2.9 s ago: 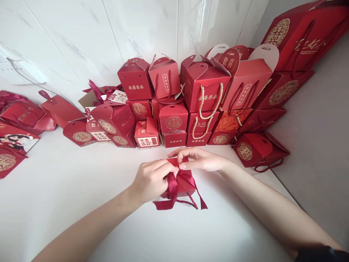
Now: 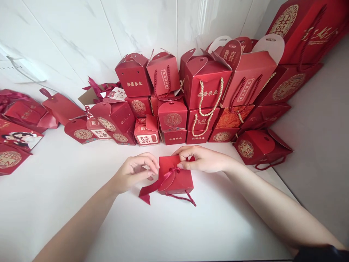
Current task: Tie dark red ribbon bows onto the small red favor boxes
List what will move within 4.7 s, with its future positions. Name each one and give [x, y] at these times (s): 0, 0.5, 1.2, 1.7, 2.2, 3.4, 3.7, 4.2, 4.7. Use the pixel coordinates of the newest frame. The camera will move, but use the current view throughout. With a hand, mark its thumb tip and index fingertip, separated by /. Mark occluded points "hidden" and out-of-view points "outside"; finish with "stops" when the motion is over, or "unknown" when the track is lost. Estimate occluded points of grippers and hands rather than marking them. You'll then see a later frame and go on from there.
small red favor box with cord handles: [176, 175] [176, 176] [176, 176] [173, 175] [172, 176] [171, 175] [171, 174] [170, 180] [170, 179]
left hand: [153, 171]/[156, 174] [162, 173]/[148, 182] [157, 172]/[147, 179] [154, 173]/[143, 179] [160, 170]/[151, 179] [158, 173]/[148, 181] [155, 176]/[151, 185] [152, 181]/[155, 183] [148, 171]/[144, 185]
right hand: [179, 168]/[186, 171] [178, 167]/[187, 170] [183, 167]/[194, 172] [186, 168]/[196, 173] [183, 166]/[199, 168] [183, 162]/[193, 165] [183, 163]/[193, 164] [183, 165]/[188, 167] [183, 164]/[188, 168]

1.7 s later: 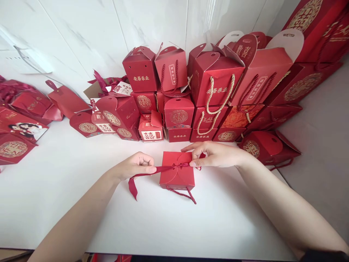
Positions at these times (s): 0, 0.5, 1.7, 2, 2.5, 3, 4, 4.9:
small red favor box with cord handles: [177, 171] [177, 172] [175, 171] [175, 171] [174, 176] [174, 175] [172, 175] [171, 174]
left hand: [157, 169]/[147, 174] [164, 165]/[155, 175] [162, 168]/[151, 176] [159, 172]/[155, 180] [157, 176]/[160, 178] [153, 166]/[148, 179] [166, 171]/[169, 173] [169, 169]/[173, 162]
right hand: [191, 165]/[200, 170] [188, 162]/[203, 166] [188, 159]/[198, 162] [188, 159]/[197, 161] [187, 161]/[191, 164] [187, 161]/[192, 165] [185, 161]/[194, 163] [186, 165]/[181, 166]

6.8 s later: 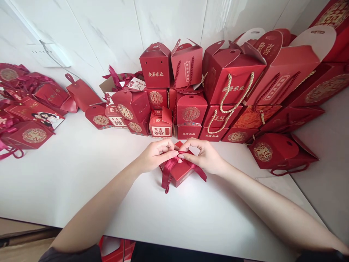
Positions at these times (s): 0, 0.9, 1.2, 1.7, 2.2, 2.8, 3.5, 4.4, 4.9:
dark red satin ribbon: [178, 159] [178, 157] [178, 157] [179, 157] [183, 166] [184, 165] [183, 165] [178, 161] [179, 162]
left hand: [178, 152]/[171, 156] [180, 161]/[174, 155] [179, 161]/[179, 157] [176, 159]/[178, 159] [175, 161]/[176, 166] [175, 161]/[176, 167] [175, 162]/[176, 167] [175, 163]/[172, 160] [172, 166]/[172, 161]
right hand: [180, 155]/[180, 156] [186, 160]/[181, 162] [182, 159]/[184, 156] [182, 159]/[184, 157] [184, 160]/[185, 162] stops

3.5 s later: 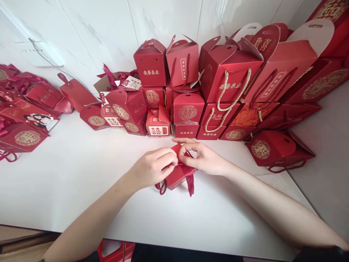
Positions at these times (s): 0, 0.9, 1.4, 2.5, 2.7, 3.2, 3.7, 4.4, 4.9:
dark red satin ribbon: [181, 165] [176, 162] [176, 162] [180, 160] [178, 158] [180, 156] [180, 155] [178, 158] [179, 159]
left hand: [172, 162]/[174, 168] [172, 164]/[169, 161] [169, 166]/[169, 162] [163, 162]/[162, 168] [159, 159]/[158, 162] [166, 160]/[167, 154] [170, 163]/[171, 159] [163, 159]/[167, 159] [169, 159]/[164, 163]
right hand: [181, 160]/[181, 163] [178, 161]/[180, 163] [179, 161]/[180, 163] [194, 154]/[197, 156] [191, 153]/[194, 156] [190, 147]/[192, 150] [190, 148]/[191, 151] [184, 156]/[188, 156] [185, 151]/[191, 161]

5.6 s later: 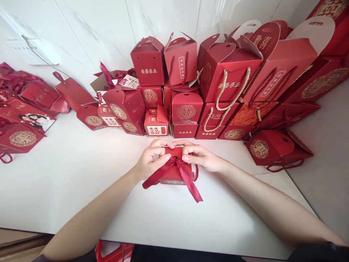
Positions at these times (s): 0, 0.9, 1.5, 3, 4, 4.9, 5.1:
small red favor box with cord handles: [176, 167] [175, 165] [176, 159] [169, 163] [174, 162] [174, 169] [175, 169]
left hand: [169, 155]/[159, 164] [173, 167]/[171, 161] [175, 159]/[169, 156] [161, 147]/[154, 159] [166, 164]/[167, 161] [168, 171]/[151, 181] [165, 171]/[151, 180]
right hand: [182, 158]/[191, 164] [184, 154]/[191, 162] [187, 145]/[190, 154] [196, 176]/[201, 185] [181, 157]/[183, 159] [179, 154]/[183, 163] [180, 153]/[186, 162]

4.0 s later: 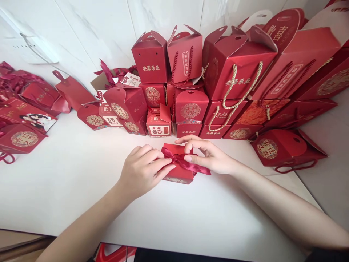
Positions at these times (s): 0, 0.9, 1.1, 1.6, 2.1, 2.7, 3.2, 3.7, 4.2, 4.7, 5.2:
small red favor box with cord handles: [178, 164] [179, 171] [179, 170] [178, 172] [174, 163] [184, 169] [182, 167] [183, 167] [182, 171] stops
dark red satin ribbon: [177, 159] [177, 165] [177, 164] [176, 167] [174, 156] [183, 163] [182, 161] [183, 161] [180, 166] stops
left hand: [169, 165]/[171, 162] [172, 173]/[155, 184] [169, 173]/[154, 182] [163, 182]/[152, 179] [161, 158]/[150, 171] [169, 179]/[161, 186] [172, 183]/[169, 195] [168, 188]/[154, 194] [173, 166]/[172, 163] [173, 166]/[164, 176] [172, 179]/[157, 172]
right hand: [186, 158]/[188, 160] [184, 155]/[187, 164] [185, 153]/[191, 164] [189, 162]/[195, 169] [183, 162]/[184, 163] [186, 152]/[185, 161] [188, 145]/[188, 156] [188, 144]/[188, 157] [186, 153]/[191, 164] [187, 154]/[187, 164] [188, 157]/[193, 165]

